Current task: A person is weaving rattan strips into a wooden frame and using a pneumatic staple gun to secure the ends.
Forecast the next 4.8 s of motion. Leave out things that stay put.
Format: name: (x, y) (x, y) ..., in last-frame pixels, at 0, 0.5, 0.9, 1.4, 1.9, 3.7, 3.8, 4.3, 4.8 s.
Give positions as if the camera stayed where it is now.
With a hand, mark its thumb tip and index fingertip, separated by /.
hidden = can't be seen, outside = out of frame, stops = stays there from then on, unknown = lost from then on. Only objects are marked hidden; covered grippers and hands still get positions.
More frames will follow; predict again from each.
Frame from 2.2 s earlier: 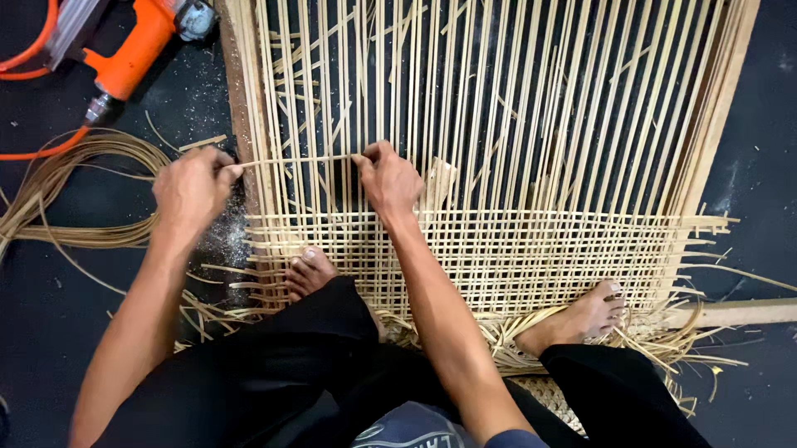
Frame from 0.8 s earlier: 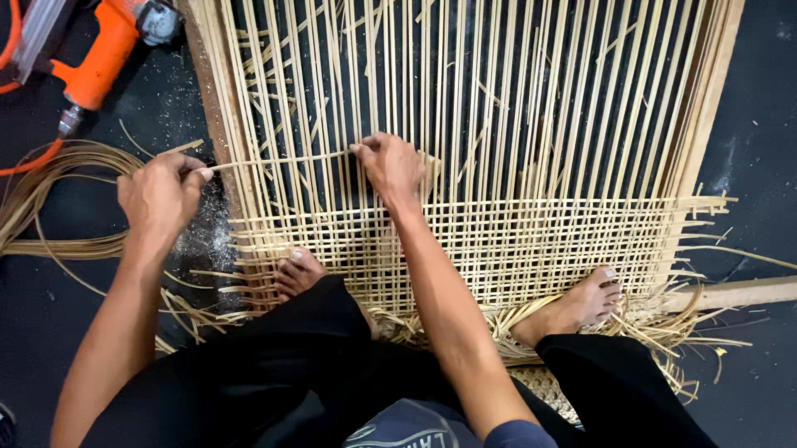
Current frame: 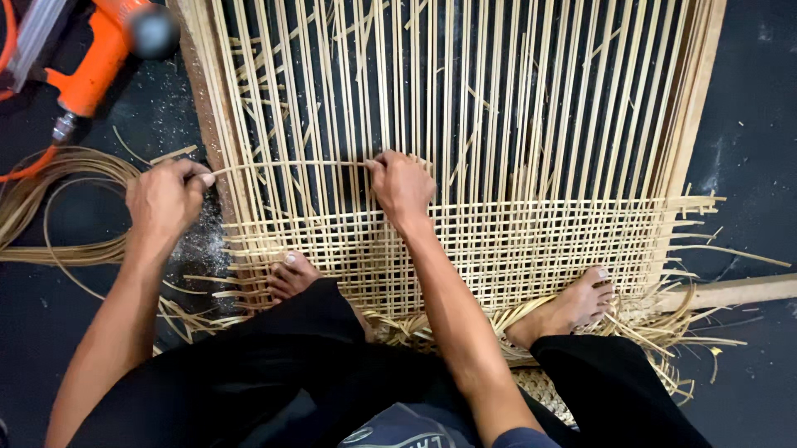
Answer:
orange pneumatic staple gun: (95, 56) (95, 56) (95, 56) (95, 56) (95, 56) hidden hidden (496, 38) hidden
thin rattan strip: (289, 163) (298, 161) (307, 157) (306, 160) (319, 156) (402, 189) (394, 187) (387, 188) (362, 198)
left hand: (202, 176)/(208, 177) (209, 172)/(208, 176) (211, 172)/(210, 172) (200, 177)/(205, 179) (217, 170)/(219, 175) (203, 210)/(215, 199) (207, 209)/(212, 201) (216, 210)/(222, 207) (202, 225)/(208, 220)
right hand: (372, 160)/(375, 165) (372, 131)/(392, 127) (396, 137)/(405, 144) (393, 130)/(405, 134) (412, 132)/(418, 134) (601, 108)/(608, 80) (433, 154)/(403, 127) (268, 216)/(250, 204) (261, 231)/(250, 220)

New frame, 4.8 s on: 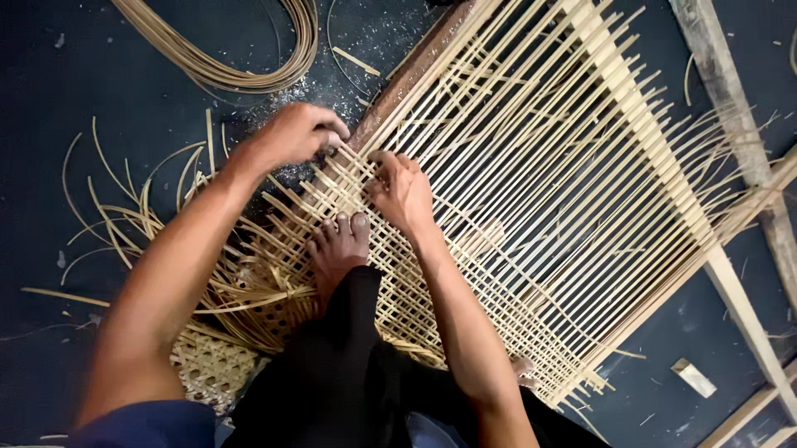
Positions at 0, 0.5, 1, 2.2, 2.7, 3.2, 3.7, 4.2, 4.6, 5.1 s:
orange pneumatic staple gun: hidden hidden hidden (647, 60) (390, 109) (368, 104) (365, 104) (361, 88) (352, 25) (370, 25)
thin rattan strip: (483, 236) (472, 229) (454, 223) (454, 226) (454, 226) (454, 226) (454, 226) (454, 226) (454, 226) (507, 245)
left hand: (339, 144)/(346, 144) (329, 147)/(338, 140) (352, 177)/(346, 144) (340, 183)/(342, 155) (341, 185)/(344, 159) (345, 185)/(347, 161) (343, 184)/(345, 160) (341, 183)/(347, 158) (339, 175)/(345, 154) (389, 196)/(407, 188)
right hand: (374, 189)/(375, 174) (369, 192)/(364, 171) (364, 175)/(360, 170) (503, 14)/outside (380, 146)/(395, 116) (347, 143)/(370, 113) (349, 140)/(371, 114) (350, 91)/(342, 72) (359, 18)/outside (512, 267)/(528, 257)

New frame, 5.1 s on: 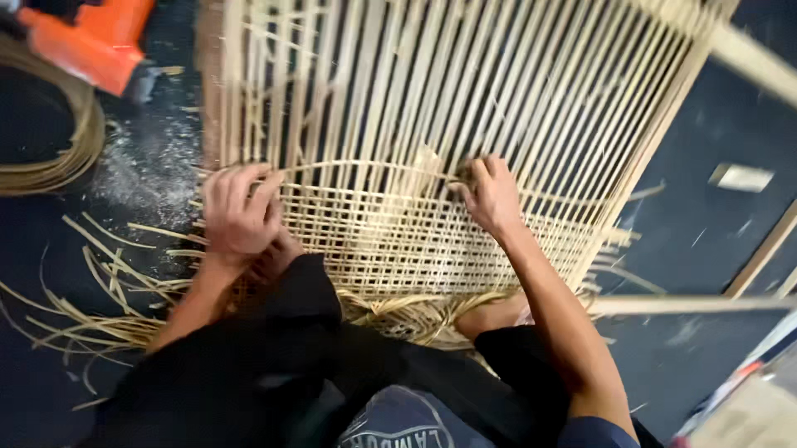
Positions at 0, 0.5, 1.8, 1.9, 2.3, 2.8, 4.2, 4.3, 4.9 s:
thin rattan strip: (430, 173) (462, 188) (505, 220) (512, 220) hidden hidden hidden hidden hidden
thin rattan strip: hidden hidden hidden hidden (583, 209) (465, 207) (429, 157) (431, 157) (442, 168)
left hand: (271, 193)/(281, 176) (331, 176)/(342, 162) (422, 223)/(425, 202) (441, 206)/(438, 186) (504, 218)/(510, 212) (492, 208)/(469, 207) (385, 159)/(390, 170) (388, 157)/(394, 168) (400, 169)/(396, 174)
right hand: (456, 185)/(466, 169) (470, 200)/(477, 197) (541, 231)/(534, 229) (559, 231)/(553, 231) (646, 213)/(638, 209) (479, 168)/(471, 169) (472, 157)/(466, 153) (471, 157)/(467, 153) (478, 173)/(474, 172)

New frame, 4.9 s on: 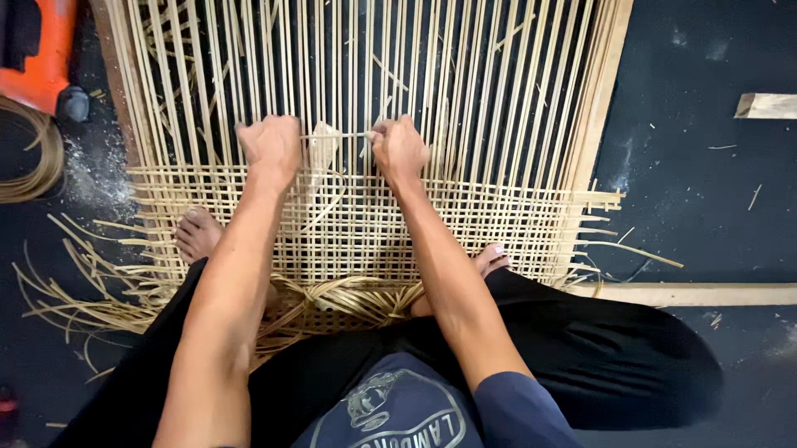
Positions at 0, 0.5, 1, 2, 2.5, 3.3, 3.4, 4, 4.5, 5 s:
thin rattan strip: (334, 134) (335, 135) (330, 127) (342, 132) (357, 128) (367, 127) (369, 128) (372, 125) (386, 123) (390, 123)
left hand: (289, 140)/(292, 147) (287, 133)/(295, 137) (283, 138)/(287, 141) (285, 141)/(288, 143) (303, 141)/(308, 140) (312, 145)/(313, 149) (316, 143)/(317, 144) (308, 142)/(306, 147) (317, 136)/(316, 138) (321, 134)/(319, 137)
right hand: (371, 133)/(372, 135) (376, 137)/(376, 134) (376, 123)/(386, 123) (405, 123)/(412, 114) (422, 113)/(431, 108) (436, 94)/(447, 84) (439, 93)/(446, 88) (448, 102)/(460, 97) (463, 111)/(465, 112) (470, 105)/(477, 107)

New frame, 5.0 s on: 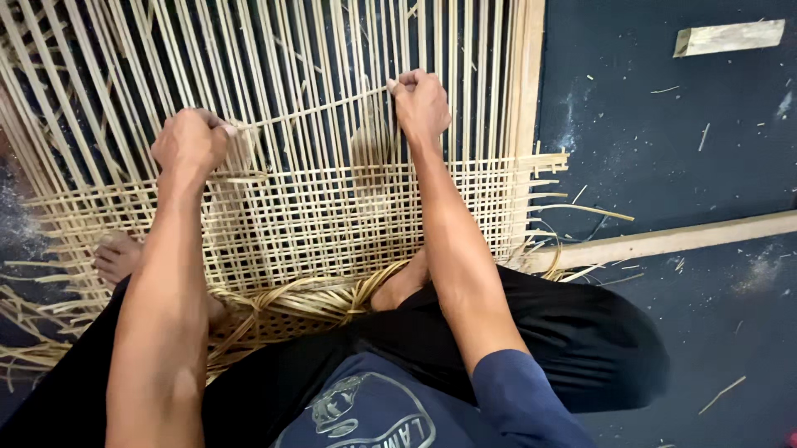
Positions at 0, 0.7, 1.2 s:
right hand: (389, 81)/(398, 81) (399, 85)/(408, 85) (417, 81)/(428, 72)

